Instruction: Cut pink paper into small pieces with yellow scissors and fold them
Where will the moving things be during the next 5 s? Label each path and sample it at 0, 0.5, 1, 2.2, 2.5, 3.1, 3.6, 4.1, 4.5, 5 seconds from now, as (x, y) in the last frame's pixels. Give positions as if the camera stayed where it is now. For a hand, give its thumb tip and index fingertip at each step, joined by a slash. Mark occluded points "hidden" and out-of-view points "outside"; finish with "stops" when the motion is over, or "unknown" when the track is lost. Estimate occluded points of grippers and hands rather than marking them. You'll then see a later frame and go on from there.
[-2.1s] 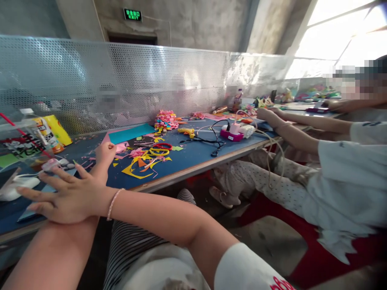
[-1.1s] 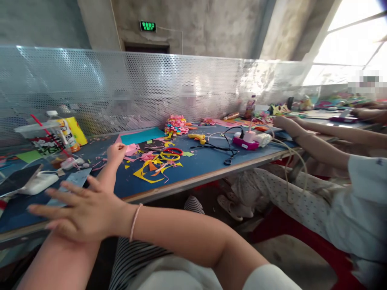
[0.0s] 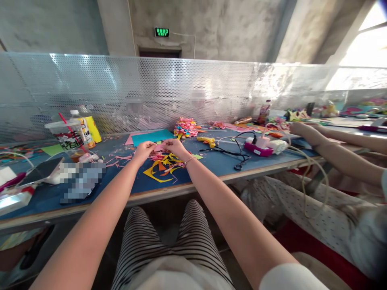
small pink paper piece: (158, 147) (160, 149) (156, 149) (152, 144) (150, 143) (148, 139) (145, 135) stops
scissors with yellow and red handles: (182, 155) (182, 155) (182, 155) (172, 149) (172, 150) (169, 147) (168, 145) (166, 150) stops
left hand: (158, 145)/(156, 146) (160, 146)/(159, 148) (156, 147)/(156, 149) (153, 145)/(150, 146) (152, 143)/(149, 144) (148, 139)/(145, 136) (151, 136)/(145, 135) stops
right hand: (160, 147)/(163, 145) (159, 147)/(162, 149) (160, 146)/(158, 150) (172, 155)/(174, 152) (174, 158)/(175, 151) (165, 145)/(168, 141) (162, 144)/(166, 148) (159, 149)/(160, 150) stops

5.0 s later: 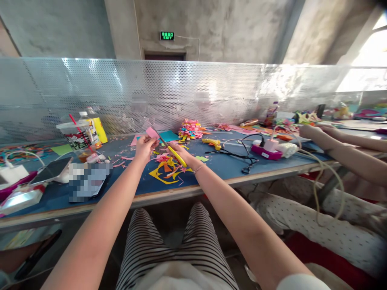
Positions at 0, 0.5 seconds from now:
right hand: (166, 150)/(166, 152) (173, 148)/(175, 147)

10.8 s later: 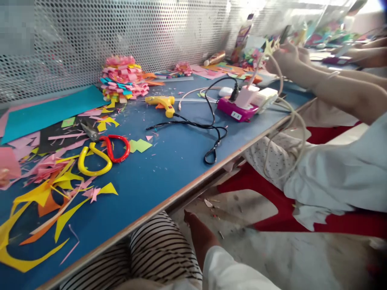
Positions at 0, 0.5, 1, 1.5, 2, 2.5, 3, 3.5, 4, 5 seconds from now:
small pink paper piece: hidden (28, 158) outside (0, 145) outside outside outside outside outside outside
scissors with yellow and red handles: (102, 148) (102, 148) (102, 148) (102, 148) (95, 145) (110, 139) (43, 140) (9, 153) outside (39, 132)

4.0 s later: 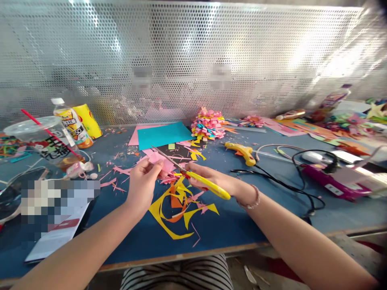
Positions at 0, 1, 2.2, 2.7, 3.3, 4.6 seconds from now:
small pink paper piece: (162, 164) (166, 164) (180, 171) (182, 173) (184, 169) (181, 173)
scissors with yellow and red handles: (195, 176) (191, 163) (197, 166) stops
left hand: (163, 161)/(162, 165) (167, 163)/(166, 167) (178, 172)/(178, 167) (175, 173)/(177, 170) (179, 173)/(177, 170) (180, 172)/(178, 170)
right hand: (187, 180)/(184, 178) (195, 167)/(195, 162) (186, 175)/(189, 170) (190, 167)/(187, 166) (184, 169)/(184, 166) (182, 171)/(184, 174)

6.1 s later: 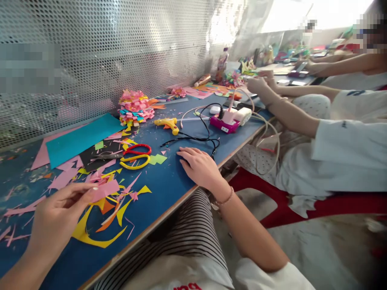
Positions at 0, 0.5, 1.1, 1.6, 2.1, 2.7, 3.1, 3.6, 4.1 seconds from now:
small pink paper piece: hidden hidden (107, 185) (109, 193) (105, 195) (108, 197) (107, 198) (101, 189) (99, 189)

